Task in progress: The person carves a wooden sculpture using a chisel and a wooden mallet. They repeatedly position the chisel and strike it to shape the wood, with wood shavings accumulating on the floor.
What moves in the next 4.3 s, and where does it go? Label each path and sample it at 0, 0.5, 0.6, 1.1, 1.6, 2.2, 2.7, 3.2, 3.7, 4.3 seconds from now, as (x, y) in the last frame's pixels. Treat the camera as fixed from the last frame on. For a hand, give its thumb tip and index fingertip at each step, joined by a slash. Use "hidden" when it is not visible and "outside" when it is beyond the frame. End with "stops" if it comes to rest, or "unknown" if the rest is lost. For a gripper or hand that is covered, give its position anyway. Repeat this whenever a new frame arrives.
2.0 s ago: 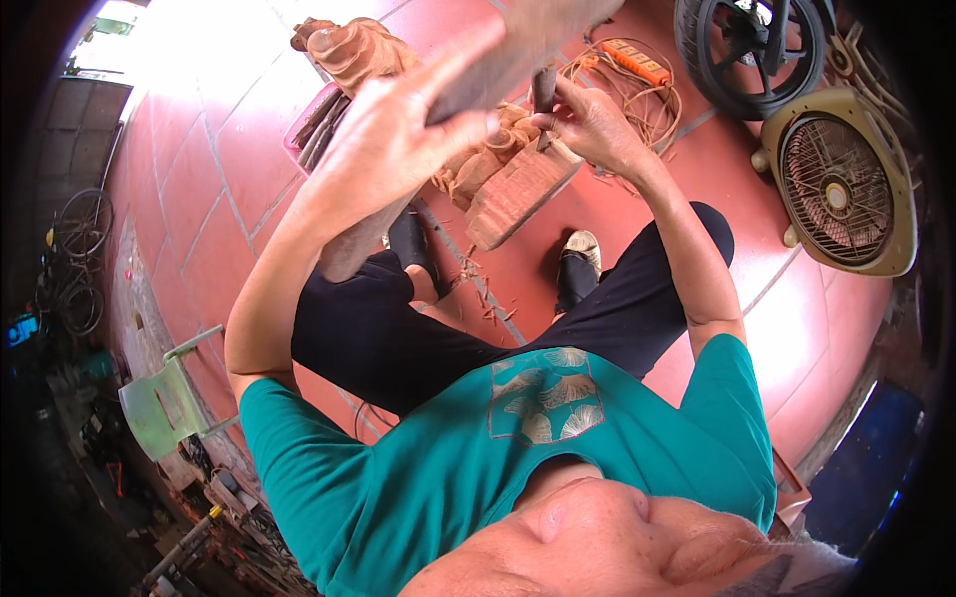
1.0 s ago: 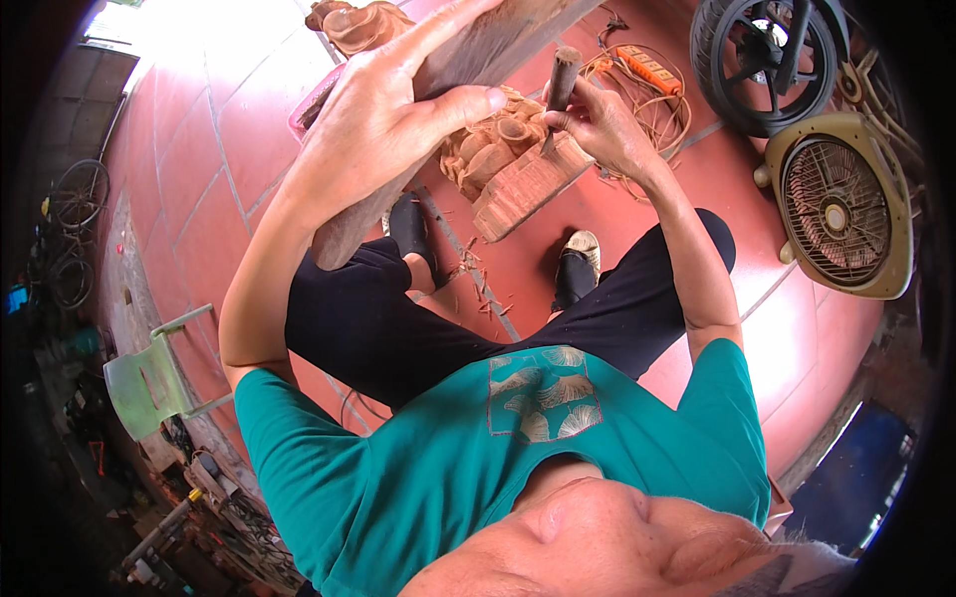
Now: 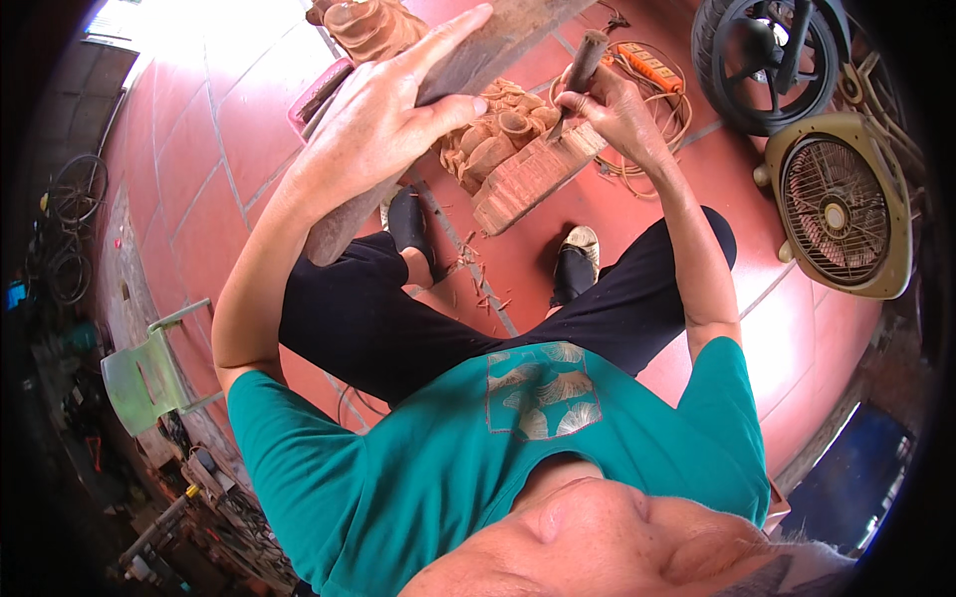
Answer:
long wooden mallet: (436, 93) (407, 90) (403, 92) (407, 90) (416, 96) (427, 119) (423, 110) (427, 106) (455, 133) (449, 126)
wooden-handled chisel: (575, 82) (548, 101) (545, 102) (543, 104) (567, 89) (539, 110) (541, 108) (561, 94) (541, 116) (544, 116)
left hand: (477, 107)/(485, 15) (473, 99)/outside (485, 102)/outside (476, 104)/outside (458, 112)/(462, 25) (488, 124)/(482, 6) (471, 128)/(462, 8) (458, 139)/(471, 36) (482, 159)/(505, 43) (475, 152)/(494, 50)
right hand: (560, 96)/(562, 83) (538, 126)/(538, 104) (535, 129)/(535, 106) (532, 130)/(536, 110) (546, 111)/(549, 91) (527, 135)/(535, 113) (532, 131)/(535, 112) (546, 118)/(544, 99) (530, 135)/(533, 118) (533, 134)/(533, 114)

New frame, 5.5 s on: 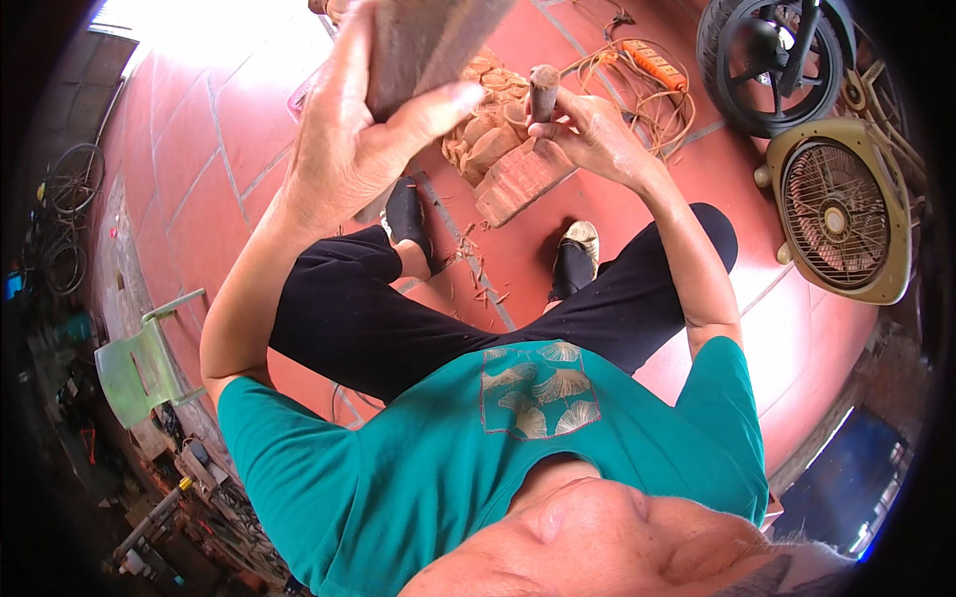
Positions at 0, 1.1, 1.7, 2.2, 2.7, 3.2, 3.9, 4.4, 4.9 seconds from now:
long wooden mallet: (406, 75) (434, 81) (450, 94) (461, 102) (447, 80) (432, 73) (420, 67) (443, 118) (426, 111)
wooden-handled chisel: (541, 104) (553, 97) (545, 109) (547, 113) (556, 96) (540, 103) (526, 114) (521, 131) (525, 118)
left hand: (452, 84)/(429, 23) (457, 116)/(422, 68) (468, 131)/(438, 70) (468, 143)/(443, 87) (462, 117)/(421, 76) (461, 112)/(420, 60) (460, 106)/(424, 47) (450, 164)/(428, 102) (439, 158)/(408, 97)
right hand: (533, 128)/(530, 109) (543, 120)/(539, 104) (537, 126)/(534, 108) (539, 128)/(533, 112) (540, 121)/(539, 104) (532, 128)/(524, 109) (521, 143)/(514, 111) (517, 150)/(510, 113) (519, 135)/(519, 112)

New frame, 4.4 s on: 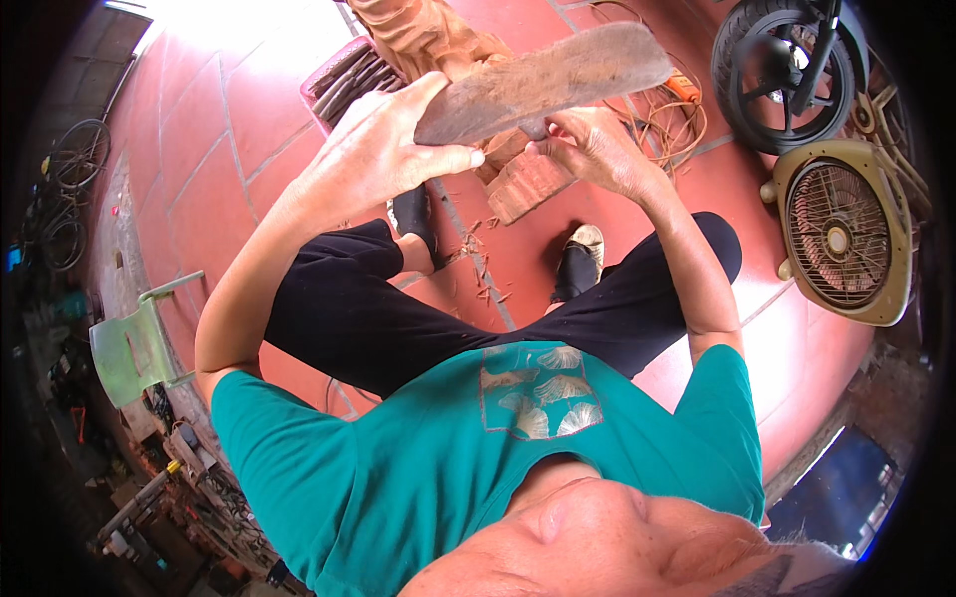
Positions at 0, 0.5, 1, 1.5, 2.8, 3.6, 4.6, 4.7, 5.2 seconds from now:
long wooden mallet: (463, 112) (446, 104) (440, 88) (447, 86) (451, 95) (444, 75) (430, 79) (432, 79) (318, 122)
wooden-handled chisel: (536, 131) (541, 118) (548, 106) (550, 113) (552, 114) (551, 112) (534, 127) (532, 129) (526, 124)
left hand: (468, 159)/(447, 95) (456, 152)/(427, 89) (468, 134)/(430, 71) (489, 140)/(449, 65) (462, 145)/(432, 67) (486, 127)/(458, 50) (460, 123)/(427, 53) (460, 120)/(428, 56) (369, 133)/(348, 84)
right hand: (532, 150)/(526, 112) (534, 135)/(536, 112) (537, 126)/(534, 109) (537, 135)/(532, 116) (544, 127)/(535, 108) (539, 138)/(532, 118) (529, 150)/(524, 127) (527, 152)/(522, 130) (519, 150)/(522, 131)

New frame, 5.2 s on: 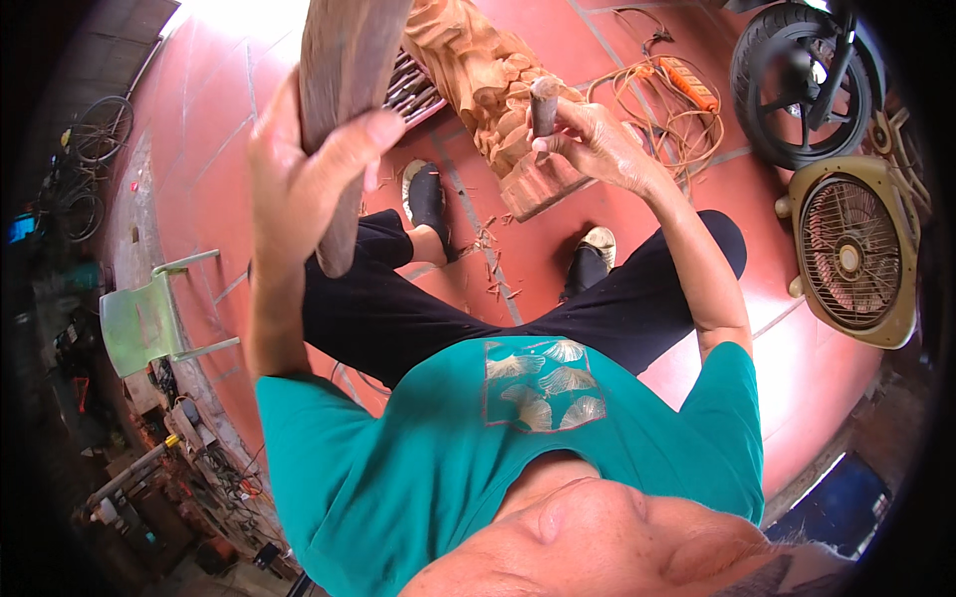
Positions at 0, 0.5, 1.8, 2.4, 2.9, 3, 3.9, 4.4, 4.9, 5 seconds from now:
long wooden mallet: (344, 97) (406, 145) (381, 143) (432, 149) (442, 151) (398, 139) (439, 145) (432, 124) (447, 119) (404, 109)
wooden-handled chisel: (544, 119) (528, 108) (524, 120) (507, 132) (509, 135) (503, 133) (528, 111) (524, 115) stops
left hand: (390, 109)/(374, 66) (438, 193)/(425, 162) (429, 205)/(409, 164) (455, 210)/(424, 178) (454, 218)/(426, 179) (430, 212)/(398, 169) (464, 195)/(440, 159) (463, 197)/(428, 142) (457, 180)/(424, 132) (443, 161)/(409, 115)
right hand: (536, 144)/(540, 125) (529, 135)/(516, 105) (542, 139)/(523, 127) (523, 152)/(501, 122) (518, 155)/(490, 121) (526, 154)/(498, 130) (534, 131)/(525, 110) (542, 136)/(523, 115) (530, 143)/(519, 117) (530, 142)/(521, 119)

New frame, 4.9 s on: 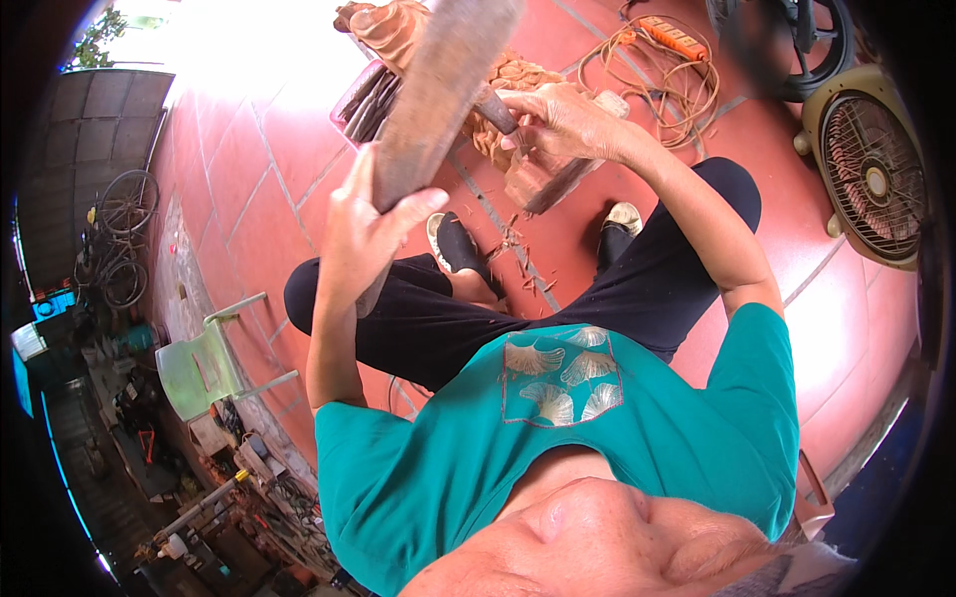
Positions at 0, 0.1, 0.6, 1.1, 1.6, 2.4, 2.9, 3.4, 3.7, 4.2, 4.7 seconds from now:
long wooden mallet: (418, 134) (372, 136) (400, 127) (395, 136) (416, 139) (418, 134) (417, 138) (414, 137) (416, 138) (423, 134) (424, 136)
wooden-handled chisel: (500, 116) (499, 115) (517, 81) (565, 82) (591, 108) (606, 115) (606, 113) (611, 113) (607, 110) stops
left hand: (438, 186)/(403, 151) (415, 173)/(382, 139) (430, 160)/(405, 132) (407, 128)/(422, 116) (442, 121)/(446, 109) (437, 118)/(444, 103) (437, 121)/(446, 104) (442, 125)/(443, 120) (441, 125)/(448, 105) (449, 126)/(452, 106) (451, 130)/(449, 114)
right hand: (514, 136)/(498, 114) (513, 135)/(499, 115) (512, 114)/(509, 87) (540, 105)/(552, 86) (566, 118)/(575, 107) (585, 119)/(588, 109) (590, 110)/(592, 102) (599, 109)/(601, 103) (589, 107)/(593, 101) stops

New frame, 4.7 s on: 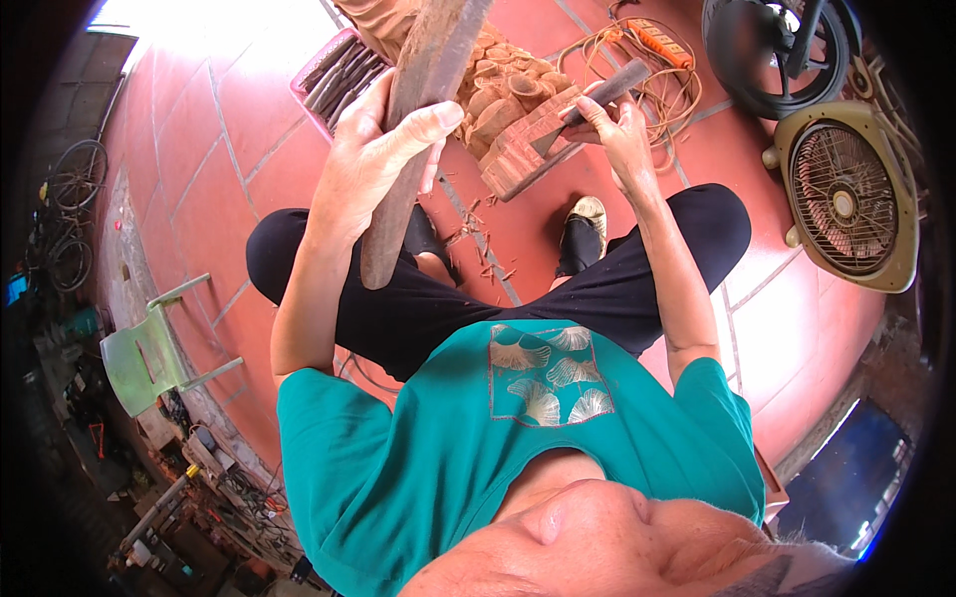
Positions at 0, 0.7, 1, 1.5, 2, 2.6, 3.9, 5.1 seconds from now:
long wooden mallet: (417, 110) (425, 103) (421, 105) (415, 107) (407, 113) (367, 132) (300, 162) (371, 75)
wooden-handled chisel: (593, 101) (589, 102) (581, 93) (582, 90) (583, 94) (594, 77) (499, 31) (472, 66)
left hand: (452, 107)/(445, 90) (458, 102)/(453, 87) (455, 102)/(447, 90) (453, 99)/(442, 94) (447, 106)/(438, 89) (389, 123)/(397, 106) (315, 174)/(327, 165) (384, 86)/(361, 54)
right hand: (580, 98)/(582, 93) (578, 97)/(578, 93) (566, 88)/(568, 85) (567, 84)/(569, 80) (566, 92)/(569, 88) (577, 66)/(577, 64) (491, 61)/(472, 30) (479, 87)/(459, 68)

